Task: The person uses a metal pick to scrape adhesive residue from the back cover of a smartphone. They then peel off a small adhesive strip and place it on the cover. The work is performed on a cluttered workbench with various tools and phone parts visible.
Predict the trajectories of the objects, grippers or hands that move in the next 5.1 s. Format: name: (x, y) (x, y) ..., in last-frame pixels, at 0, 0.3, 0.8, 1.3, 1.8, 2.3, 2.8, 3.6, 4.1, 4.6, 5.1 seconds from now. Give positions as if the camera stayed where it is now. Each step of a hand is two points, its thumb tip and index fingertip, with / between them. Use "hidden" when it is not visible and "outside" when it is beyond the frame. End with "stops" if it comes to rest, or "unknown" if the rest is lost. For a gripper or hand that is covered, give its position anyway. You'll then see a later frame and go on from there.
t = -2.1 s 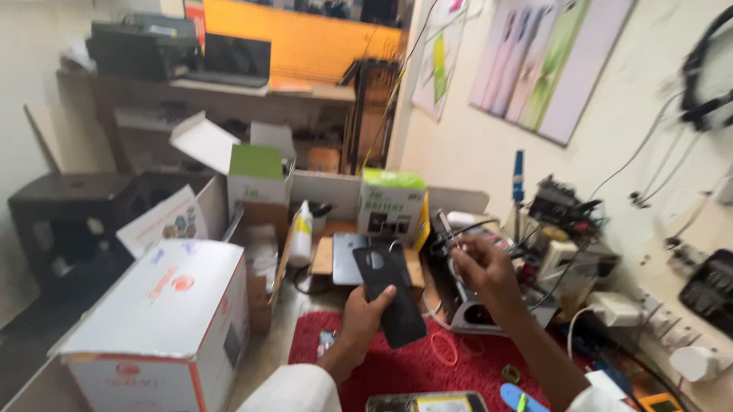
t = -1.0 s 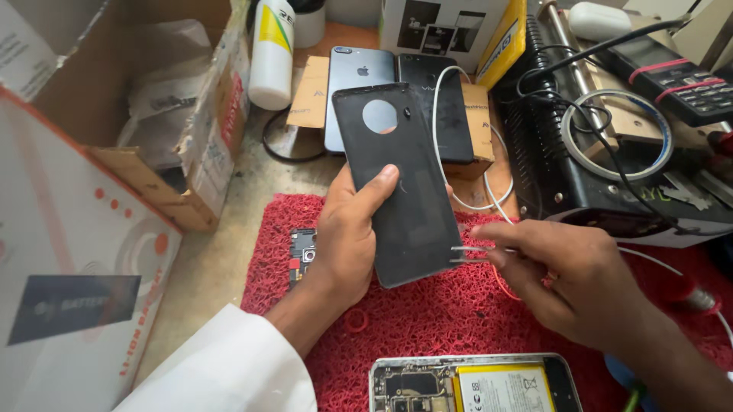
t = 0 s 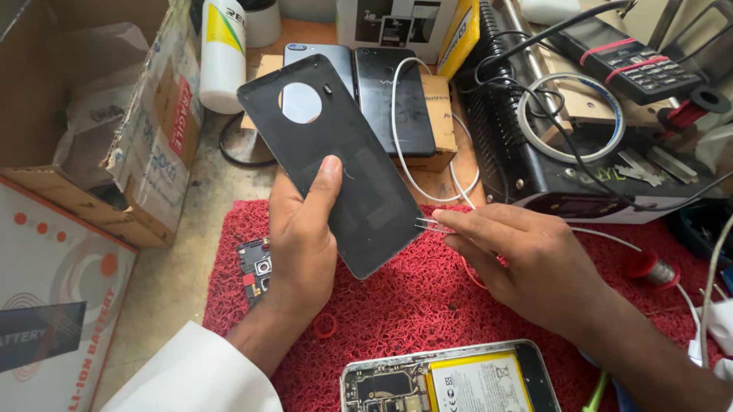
black phone back cover with round camera hole: (336, 164) (336, 165) (336, 161) (343, 165) (354, 151) (345, 141) (339, 138) (342, 159) stops
metal tweezers: (449, 230) (448, 228) (450, 227) (447, 228) (458, 227) (467, 225) (464, 219) (467, 214) (465, 223) (473, 217) (461, 207)
left hand: (327, 161)/(344, 146) (332, 163)/(345, 147) (332, 163)/(344, 144) (338, 164)/(349, 146) (407, 214)/(418, 192) (414, 221)/(409, 193) (414, 221)/(409, 185) (411, 214)/(417, 201) (411, 215)/(409, 196) stops
right hand: (449, 245)/(436, 213) (448, 242)/(436, 214) (453, 239)/(445, 216) (457, 244)/(450, 219) (457, 237)/(455, 212) (462, 231)/(456, 211) (457, 228)/(459, 217) (461, 221)/(454, 207) (457, 230)/(465, 213) (462, 220)/(464, 200) (469, 213)/(467, 198)

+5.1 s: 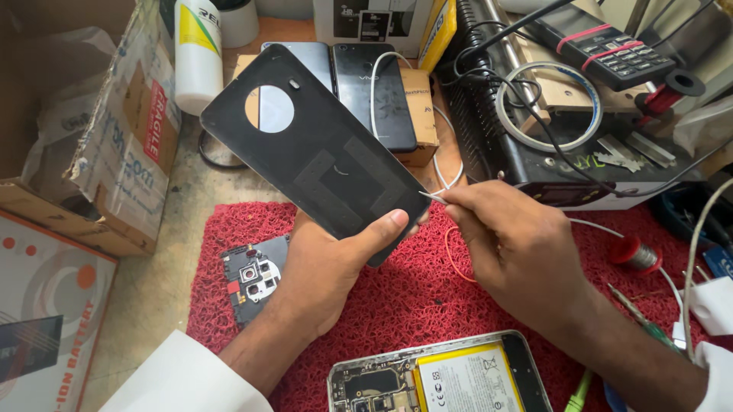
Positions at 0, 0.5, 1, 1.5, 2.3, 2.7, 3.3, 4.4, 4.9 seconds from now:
black phone back cover with round camera hole: (318, 154) (323, 155) (319, 156) (327, 166) (326, 167) (329, 169) (344, 142) (369, 141) (372, 141)
metal tweezers: (444, 203) (457, 214) (449, 212) (449, 206) (449, 214) (458, 213) (453, 215) (430, 226) (426, 236)
left hand: (398, 217)/(391, 194) (396, 217)/(393, 195) (392, 213)/(388, 193) (389, 214)/(392, 195) (388, 212)/(392, 199) (391, 214)/(389, 201) (386, 210)/(380, 200) (385, 209)/(378, 201) (382, 204)/(380, 199)
right hand: (453, 208)/(450, 194) (443, 223)/(446, 201) (448, 218)/(439, 196) (448, 213)/(438, 194) (442, 220)/(442, 206) (447, 220)/(451, 203) (443, 225)/(445, 199) (434, 235)/(434, 221) (430, 246)/(428, 231)

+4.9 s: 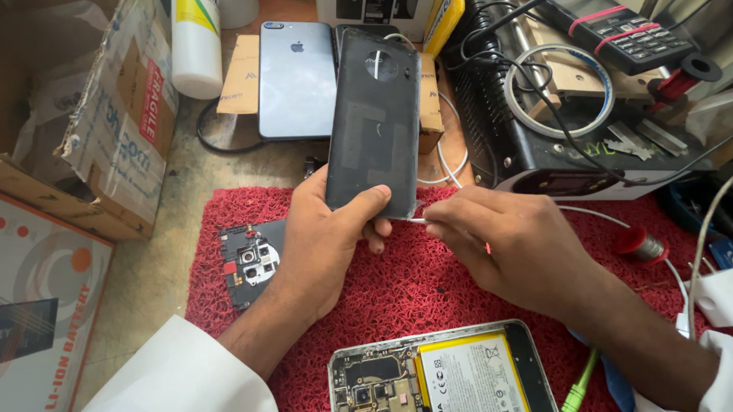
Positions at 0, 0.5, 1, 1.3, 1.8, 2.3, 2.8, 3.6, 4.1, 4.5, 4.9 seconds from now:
black phone back cover with round camera hole: (374, 124) (381, 122) (389, 132) (388, 129) (390, 133) (393, 129) (392, 130) (397, 146) (409, 179) stops
metal tweezers: (428, 222) (429, 209) (426, 215) (428, 219) (429, 226) (439, 228) (443, 230) (455, 220) (505, 208) (497, 212) hidden
left hand: (384, 189)/(382, 184) (386, 189)/(389, 177) (387, 196)/(390, 183) (386, 193)/(386, 184) (389, 194)/(392, 182) (392, 196)/(394, 187) (391, 194)/(393, 185) (391, 201)/(393, 189) (391, 221)/(403, 211) stops
right hand: (433, 233)/(431, 217) (440, 220)/(433, 203) (445, 233)/(431, 210) (446, 235)/(431, 212) (434, 239)/(429, 220) (439, 241)/(441, 230) (435, 246)/(437, 227) (443, 227)/(437, 216) (466, 203)/(451, 191) (454, 210)/(442, 206) (457, 228)/(451, 219)

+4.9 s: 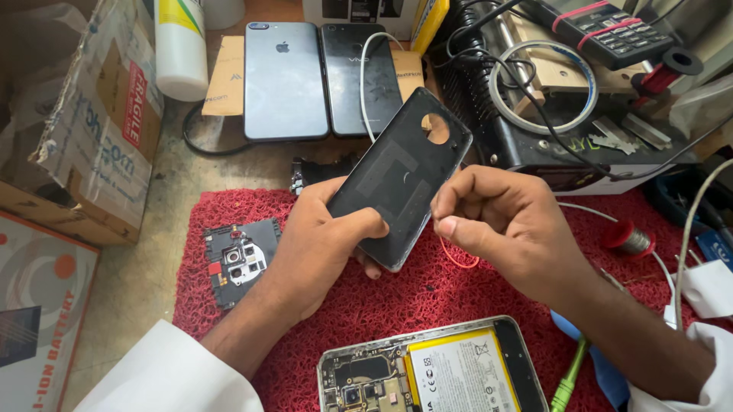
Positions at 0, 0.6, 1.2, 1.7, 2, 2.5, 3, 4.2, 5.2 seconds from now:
black phone back cover with round camera hole: (399, 180) (398, 180) (400, 178) (399, 142) (370, 151) (369, 154) (380, 175) (387, 182) (387, 186)
metal tweezers: hidden hidden (453, 202) (460, 206) (457, 204) (458, 200) (454, 207) (442, 223) (457, 215)
left hand: (382, 222)/(393, 214) (381, 222)/(392, 214) (383, 222)/(393, 210) (356, 172)/(375, 187) (306, 148)/(345, 157) (310, 148)/(346, 156) (361, 179)/(371, 180) (359, 178)/(372, 186) (356, 174)/(372, 189)
right hand: (446, 227)/(441, 217) (467, 209)/(454, 202) (451, 216)/(439, 198) (435, 215)/(424, 188) (455, 212)/(417, 182) (451, 201)/(440, 182) (450, 217)/(439, 200) (430, 241)/(435, 225) (434, 237)/(442, 228)

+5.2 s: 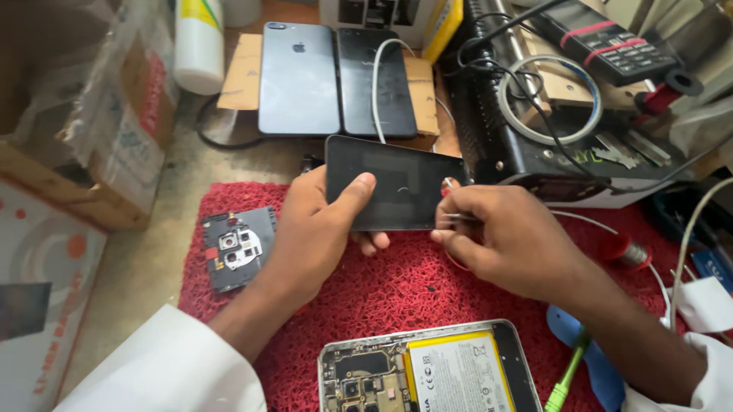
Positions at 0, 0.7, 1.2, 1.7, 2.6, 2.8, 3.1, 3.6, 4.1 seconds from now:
black phone back cover with round camera hole: (396, 187) (392, 183) (393, 187) (392, 185) (384, 182) (380, 171) (382, 165) (386, 156) (385, 151)
metal tweezers: (462, 219) (462, 224) (455, 232) (451, 232) (448, 228) (451, 219) (458, 206) (464, 205) (467, 203)
left hand: (368, 174)/(381, 189) (381, 191)/(384, 184) (376, 191)/(382, 186) (376, 189)/(386, 187) (369, 182)/(379, 181) (362, 175)/(371, 174) (362, 173)/(372, 169) (370, 174)/(380, 162) (370, 175)/(377, 161)
right hand: (438, 239)/(447, 231) (452, 232)/(453, 221) (439, 236)/(442, 226) (432, 235)/(439, 230) (430, 226)/(434, 220) (435, 224)/(440, 210) (442, 214)/(444, 196) (443, 202)/(452, 192) (447, 202)/(451, 181)

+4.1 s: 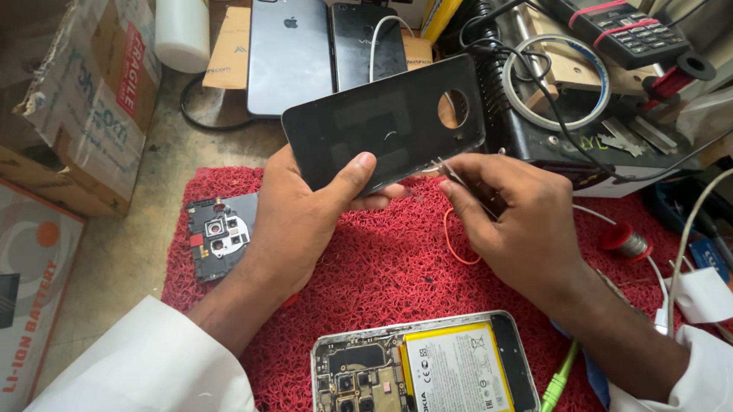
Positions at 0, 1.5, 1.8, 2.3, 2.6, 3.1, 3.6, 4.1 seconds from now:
black phone back cover with round camera hole: (384, 129) (398, 121) (397, 115) stops
metal tweezers: (468, 188) (461, 175) (464, 173) (461, 176) (455, 167) stops
right hand: (448, 186)/(452, 164) (452, 177)/(448, 173) stops

